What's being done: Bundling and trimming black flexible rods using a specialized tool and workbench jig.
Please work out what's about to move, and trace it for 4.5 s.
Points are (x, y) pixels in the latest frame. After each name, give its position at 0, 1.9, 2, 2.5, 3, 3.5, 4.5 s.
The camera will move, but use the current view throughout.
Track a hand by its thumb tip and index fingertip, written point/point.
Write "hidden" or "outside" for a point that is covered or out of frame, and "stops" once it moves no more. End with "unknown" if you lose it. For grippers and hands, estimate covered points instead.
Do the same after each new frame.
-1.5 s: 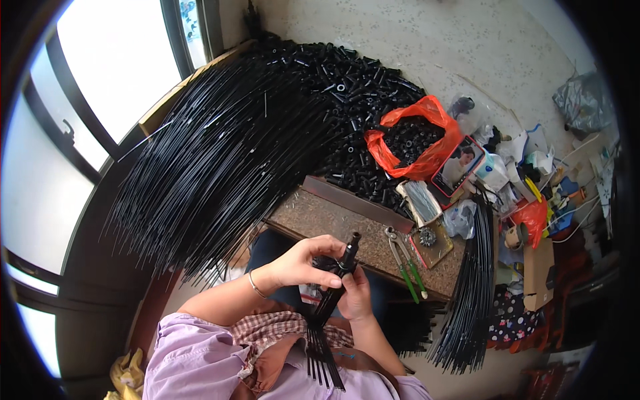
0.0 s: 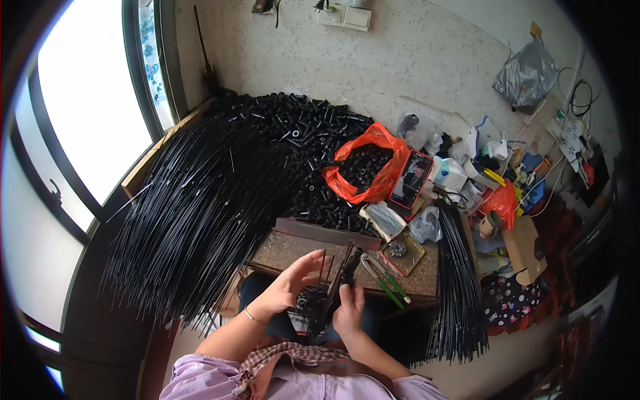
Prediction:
black rod bundle with plastic runner: (328, 295) (322, 258) (319, 258) (324, 245) (301, 236) (300, 238) (293, 235)
green-handled pincers: (384, 279) (384, 279) (384, 279) (367, 273) (364, 271) (359, 276) (353, 280)
left hand: (298, 300)/(320, 252) (339, 270)/(338, 252) (338, 270)/(332, 255) (348, 280)/(338, 228) (337, 276)/(304, 207) (335, 286)/(318, 232) (324, 288)/(314, 226)
right hand: (340, 287)/(339, 280) (352, 285)/(354, 273) (358, 285)/(360, 271) (367, 303)/(367, 293) (381, 303)/(385, 289) (359, 305)/(363, 277) (360, 302)/(362, 284)

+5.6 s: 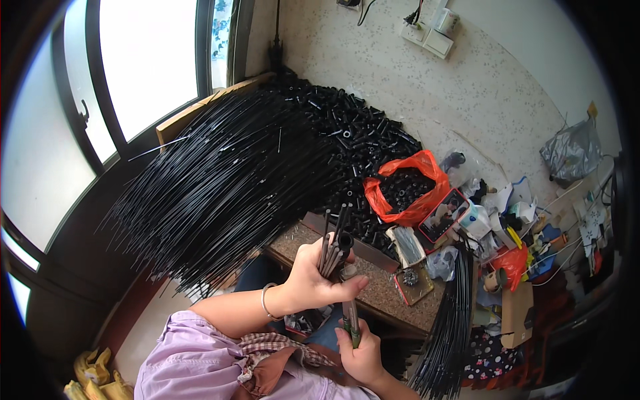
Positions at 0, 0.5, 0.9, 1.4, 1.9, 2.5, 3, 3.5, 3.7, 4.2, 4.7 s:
black rod bundle with plastic runner: (332, 258) (315, 250) (320, 244) (336, 241) (319, 245) (341, 255) (340, 254) (347, 257) (335, 254) (340, 261) (380, 283)
green-handled pincers: (351, 315) (386, 289) (383, 288) (355, 319) (340, 321) (351, 318) (350, 314) (348, 311) (400, 273) (395, 264) (439, 273)
left hand: (364, 283)/(348, 257) (328, 277)/(331, 257) (330, 268)/(331, 256) (340, 265)/(339, 256) (346, 263)/(342, 254) (358, 306)/(357, 249) (363, 293)/(355, 259) (376, 285)/(365, 259) (366, 283)/(361, 254) (364, 285)/(360, 263) (395, 309)/(398, 270)
right hand: (337, 329)/(341, 321) (384, 330)/(387, 304) (397, 315)/(396, 306) (377, 336)/(358, 343) (345, 347)/(342, 329) (336, 351)/(330, 331) (345, 335)/(333, 315) (330, 334)/(328, 333) (389, 294)/(391, 291) (401, 282)/(408, 272) (405, 283)/(409, 279)

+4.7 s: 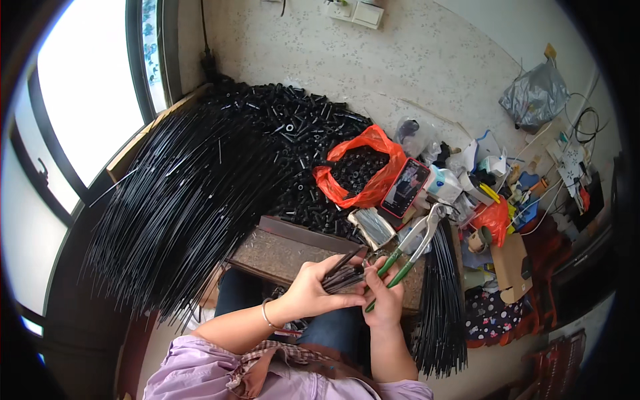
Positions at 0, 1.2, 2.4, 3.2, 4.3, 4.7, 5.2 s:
black rod bundle with plastic runner: (342, 278) (286, 265) (290, 267) (246, 270) (332, 295) (345, 285) (351, 287)
green-handled pincers: (408, 254) (326, 322) (333, 315) (363, 279) stops
left hand: (364, 302)/(360, 261) (313, 301)/(313, 249) (327, 289)/(305, 270) (148, 210)/(168, 222) (346, 300)/(333, 294) (332, 251)/(331, 231) (334, 238)/(335, 232)
right hand: (373, 271)/(379, 265) (329, 342)/(321, 330) (331, 330)/(330, 313) (363, 295)/(379, 280) (355, 293)/(359, 287) (392, 255)/(390, 252) (390, 259)/(388, 255)

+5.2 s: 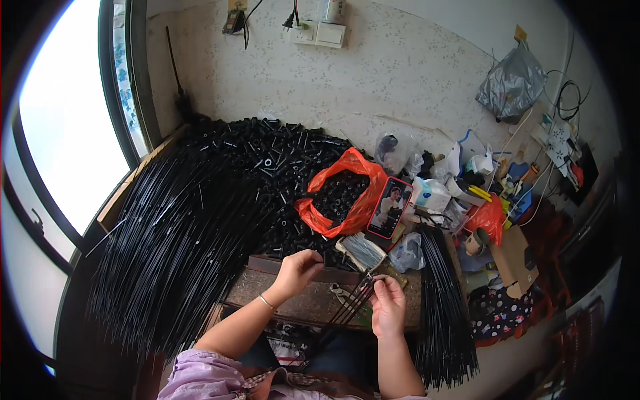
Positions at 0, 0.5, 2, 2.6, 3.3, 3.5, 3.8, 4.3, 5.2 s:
black rod bundle with plastic runner: (342, 316) (293, 356) (305, 348) (310, 355) (288, 339) (258, 325) (298, 354) (264, 319) (271, 330)
green-handled pincers: (348, 301) (348, 301) (348, 301) (348, 301) (348, 301) (348, 301) (343, 311) (326, 332) (295, 349)
black plastic cap: (318, 264) (303, 326) (329, 317) (315, 343) (287, 328) (257, 319) (297, 334) (265, 303) (264, 314)
left hand: (321, 269)/(320, 263) (294, 323)/(298, 316) (321, 325)/(316, 318) (311, 355)/(326, 341) (284, 334)/(293, 321) (263, 317)/(271, 319) (319, 341)/(321, 333) (255, 288)/(286, 283) (290, 342)/(290, 307)
right hand: (377, 283)/(375, 280) (318, 335)/(318, 326) (333, 324)/(333, 306) (314, 351)/(325, 310) (310, 348)/(322, 345) (344, 337)/(352, 327) (353, 335)/(351, 325) (348, 362)/(357, 358) (304, 383)/(297, 363)

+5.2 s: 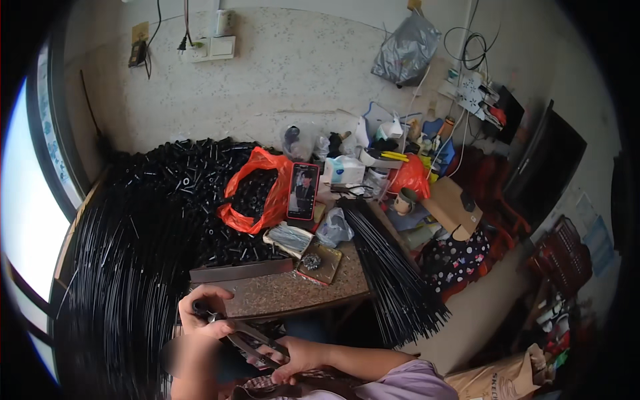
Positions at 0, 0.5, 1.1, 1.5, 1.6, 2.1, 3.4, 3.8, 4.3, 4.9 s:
black rod bundle with plastic runner: (212, 320) (230, 316) (219, 320) (225, 318) (228, 315) (229, 311) (244, 329) (260, 320) (253, 329) (207, 319)
green-handled pincers: (252, 342) (278, 336) (280, 317) (275, 337) (276, 337) (293, 286) (300, 251) (311, 265) (303, 281) (280, 340)
black plastic cap: (202, 307) (226, 303) (216, 309) (220, 308) (224, 305) (225, 303) (242, 321) (261, 311) (253, 320) (203, 309)
left hand: (227, 324)/(225, 298) (267, 331)/(248, 296) (254, 333)/(235, 305) (255, 316)/(240, 301) (256, 310)/(243, 297) (261, 303)/(243, 278) (274, 326)/(263, 306) (292, 316)/(274, 284) (286, 325)/(258, 287) (239, 328)/(223, 281)
right hand: (272, 371)/(260, 355) (292, 365)/(283, 348) (291, 315)/(294, 295) (287, 357)/(266, 341) (287, 356)/(269, 348) (288, 308)/(291, 307) (318, 265)/(320, 254) (287, 297)/(293, 286) (268, 322)/(276, 308) (289, 353)/(283, 348)

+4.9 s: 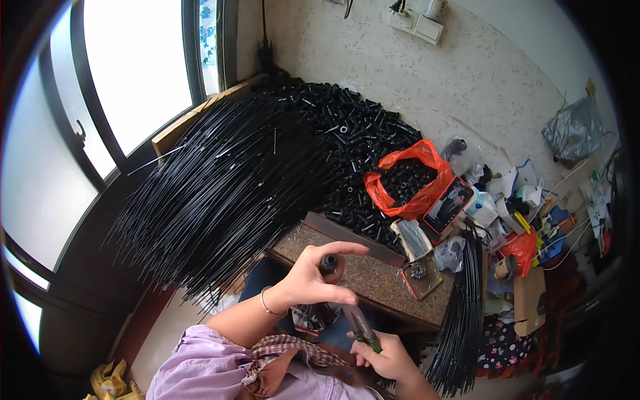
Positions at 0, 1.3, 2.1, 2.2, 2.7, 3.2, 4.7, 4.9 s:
black rod bundle with plastic runner: (325, 275) (331, 275) (332, 282) (351, 274) (467, 307) hidden hidden hidden
green-handled pincers: (360, 325) (380, 284) (386, 283) stops
black plastic cap: (328, 263) (334, 264) (286, 208) (312, 185) hidden hidden hidden hidden
loose bunch of black rods: hidden hidden hidden hidden hidden hidden (265, 71) (352, 85)
left hand: (357, 302)/(364, 248) (364, 272)/(367, 250) (272, 213)/(323, 179) (293, 214)/(337, 154) (325, 259)/(328, 248) (214, 173)/(212, 174) (269, 91)/(261, 98) (362, 98)/(354, 105)
right hand: (359, 342)/(355, 334) (375, 307)/(378, 298) (356, 323)/(372, 294) (369, 332)/(390, 302) (468, 322)/(479, 315) (461, 306)/(479, 294) (382, 293)/(384, 281) (383, 293)/(385, 281)

